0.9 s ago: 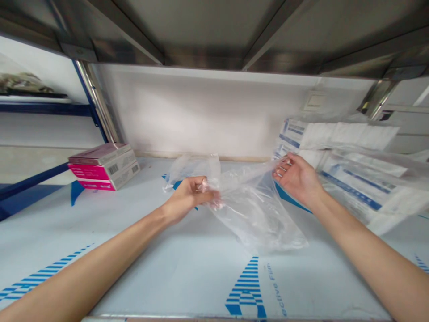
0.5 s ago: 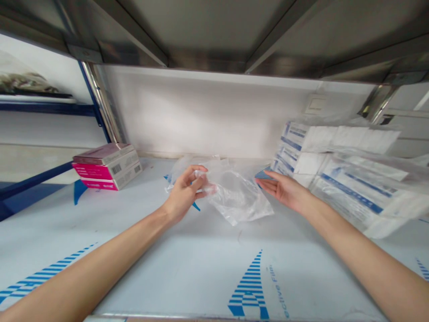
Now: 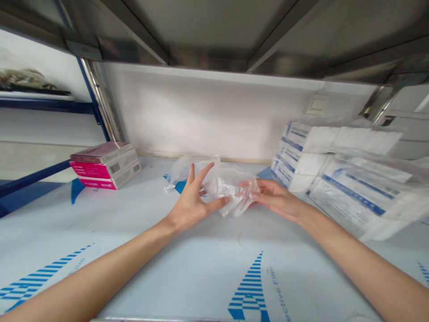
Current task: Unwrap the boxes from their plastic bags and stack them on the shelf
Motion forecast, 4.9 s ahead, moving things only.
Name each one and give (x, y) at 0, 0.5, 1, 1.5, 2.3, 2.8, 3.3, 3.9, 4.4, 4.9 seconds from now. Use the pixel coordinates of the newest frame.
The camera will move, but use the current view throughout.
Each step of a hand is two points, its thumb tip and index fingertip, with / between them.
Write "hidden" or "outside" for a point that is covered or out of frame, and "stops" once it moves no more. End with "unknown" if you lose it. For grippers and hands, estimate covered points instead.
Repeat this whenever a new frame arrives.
empty clear plastic bag: (231, 188) (234, 192) (235, 190) (235, 192) (233, 179) (225, 200) (233, 208) (209, 145) (200, 167) (202, 168)
left hand: (228, 200)/(214, 164) (219, 198)/(227, 178) (215, 197)/(224, 185) (221, 201)/(224, 194) (197, 177)/(195, 169) (183, 154)/(192, 167) (216, 177)/(203, 157) (195, 133)/(195, 127) (183, 159)/(181, 158) (186, 160)/(184, 156)
right hand: (250, 197)/(239, 185) (245, 200)/(238, 172) (246, 192)/(240, 168) (245, 195)/(238, 171) (274, 178)/(273, 176) (266, 171)/(263, 168) (252, 188)/(254, 157) (228, 137)/(227, 124) (218, 168)/(218, 158) (221, 165)/(220, 158)

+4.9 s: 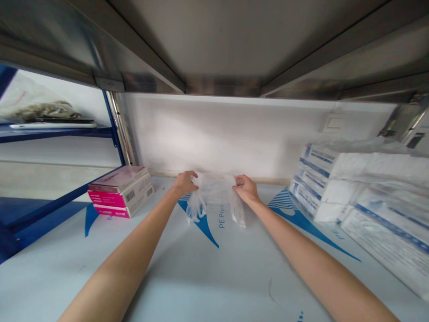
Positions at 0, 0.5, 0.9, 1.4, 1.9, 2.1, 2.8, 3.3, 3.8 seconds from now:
empty clear plastic bag: (216, 191) (214, 189) (214, 191) (209, 197) (209, 198) (209, 197) (219, 198) stops
flat white box in a clear bag: (409, 196) (409, 196) (409, 196) (409, 196) (409, 196) (409, 196) (409, 196) (409, 196) (364, 218)
right hand: (235, 187)/(234, 180) (231, 184)/(232, 178) (233, 174)/(235, 168) (208, 190)/(215, 181) (208, 192)/(215, 183) (209, 190)/(215, 181) (263, 205)/(258, 207) outside outside/(427, 210)

